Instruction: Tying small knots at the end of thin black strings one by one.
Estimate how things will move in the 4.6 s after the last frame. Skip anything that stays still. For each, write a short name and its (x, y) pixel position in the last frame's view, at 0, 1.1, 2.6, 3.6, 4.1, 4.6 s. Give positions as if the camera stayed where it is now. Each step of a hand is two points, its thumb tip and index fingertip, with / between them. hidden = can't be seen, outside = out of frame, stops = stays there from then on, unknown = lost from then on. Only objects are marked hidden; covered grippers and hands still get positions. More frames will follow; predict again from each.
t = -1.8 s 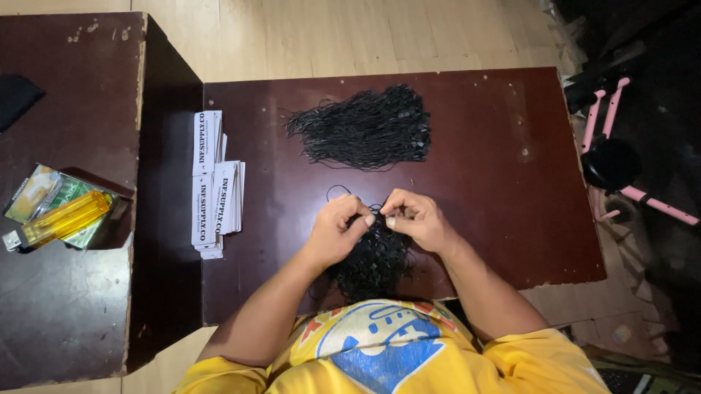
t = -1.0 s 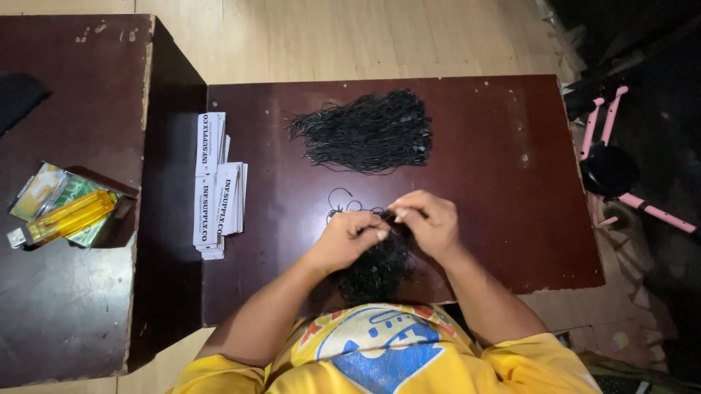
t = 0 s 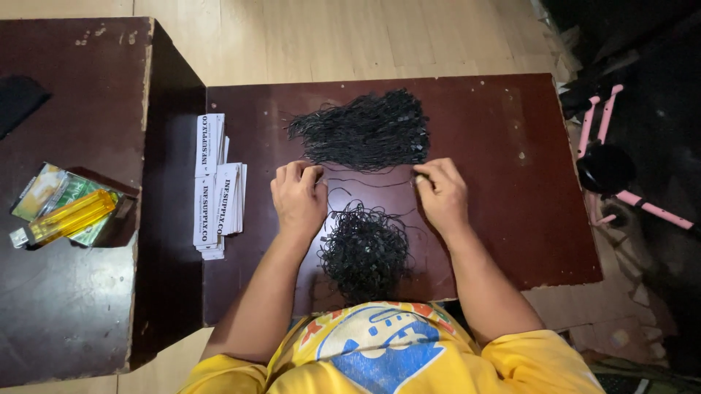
thin black string: hidden hidden (375, 210) (373, 181) (374, 169) hidden
left hand: (324, 182)/(321, 175) (336, 192)/(344, 185) (362, 208)/(358, 210) (327, 183)/(324, 187) (325, 184)/(328, 177) (356, 203)/(347, 185)
right hand: (421, 178)/(416, 171) (400, 195)/(390, 189) (386, 212)/(390, 211) (424, 177)/(425, 172) (425, 176)/(425, 170) (399, 196)/(395, 186)

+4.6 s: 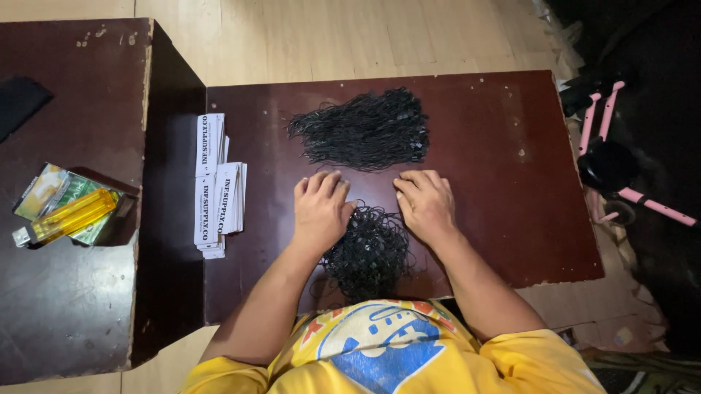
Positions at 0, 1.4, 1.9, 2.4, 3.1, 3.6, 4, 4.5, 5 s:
thin black string: hidden hidden (377, 230) (376, 220) (376, 219) (377, 216) (373, 217) (372, 220) (378, 209)
left hand: (356, 201)/(348, 183) (330, 191)/(337, 186) (329, 190)/(335, 188) (382, 229)/(380, 211) (377, 220)/(372, 217) (374, 221)/(371, 218) (373, 218)/(368, 218) (376, 220)/(371, 224) (367, 213)/(363, 219)
right hand: (399, 194)/(396, 184) (398, 188)/(392, 182) (377, 229)/(383, 226) (379, 219)/(379, 216) (381, 217)/(382, 214) (381, 213)/(378, 213) (376, 220)/(375, 217) (372, 224)/(377, 221) (389, 206)/(388, 207)

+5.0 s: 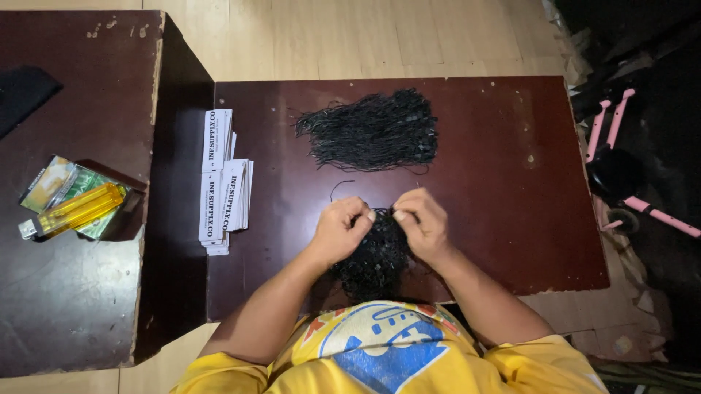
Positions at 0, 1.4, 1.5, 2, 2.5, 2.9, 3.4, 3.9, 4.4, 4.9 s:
thin black string: (384, 211) (387, 189) (387, 187) (391, 191) (386, 198) (380, 206) (377, 181) (376, 179) (376, 170) (381, 170)
left hand: (373, 215)/(369, 221) (331, 193)/(330, 202) (328, 184)/(329, 192) (355, 204)/(352, 206) (346, 197)/(345, 204) (336, 197)/(337, 205) (313, 175)/(314, 182) (327, 179)/(320, 184) (321, 179)/(321, 176) (361, 203)/(357, 190)
right hand: (396, 208)/(394, 210) (442, 177)/(444, 175) (439, 176)/(442, 174) (438, 178)/(439, 173) (405, 201)/(405, 183) (400, 203)/(397, 211) (422, 182)/(417, 177) (424, 180)/(425, 176) (430, 179)/(428, 172) (425, 189)/(419, 180)

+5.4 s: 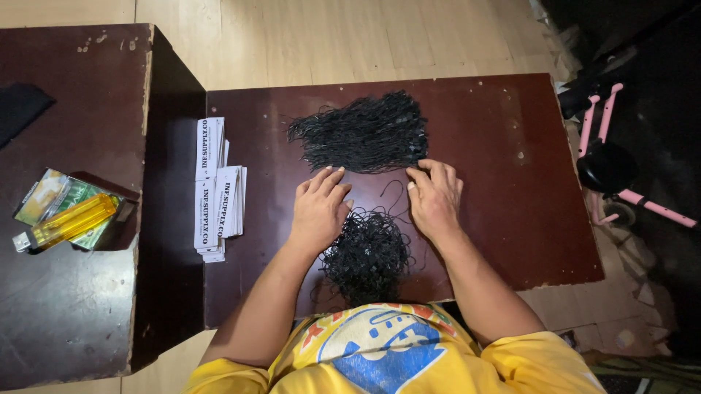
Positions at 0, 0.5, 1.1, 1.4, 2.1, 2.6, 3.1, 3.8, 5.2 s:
thin black string: hidden hidden (374, 217) (373, 213) (378, 210) (385, 203) (380, 215) (368, 203) (368, 185)
left hand: (351, 202)/(350, 188) (348, 202)/(351, 193) (361, 220)/(355, 219) (361, 214)/(358, 215) (370, 216)/(363, 220) (364, 218)/(360, 218) (379, 235)/(382, 214) (350, 211)/(349, 215) (323, 187)/(317, 188)
right hand: (411, 185)/(409, 174) (406, 190)/(400, 182) (383, 214)/(387, 217) (384, 215)/(387, 215) (387, 207)/(395, 212) (410, 189)/(408, 186) (383, 212)/(378, 211) (386, 202)/(388, 203) (414, 184)/(416, 183)

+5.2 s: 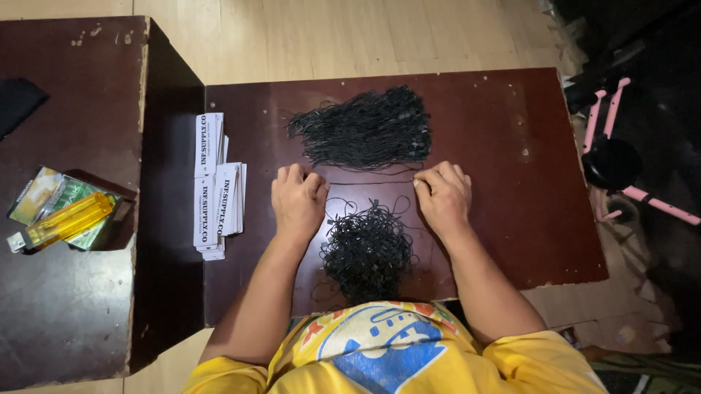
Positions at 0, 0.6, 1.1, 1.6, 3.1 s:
thin black string: (370, 183) (374, 181) (374, 169) hidden hidden
left hand: (324, 185)/(318, 186) (333, 200)/(340, 193) (345, 199)/(338, 175) (357, 204)/(349, 188) (377, 226)/(378, 219)
right hand: (417, 182)/(419, 181) (426, 188)/(416, 187) (420, 185)/(415, 177) (407, 190)/(401, 183) (385, 213)/(384, 214)

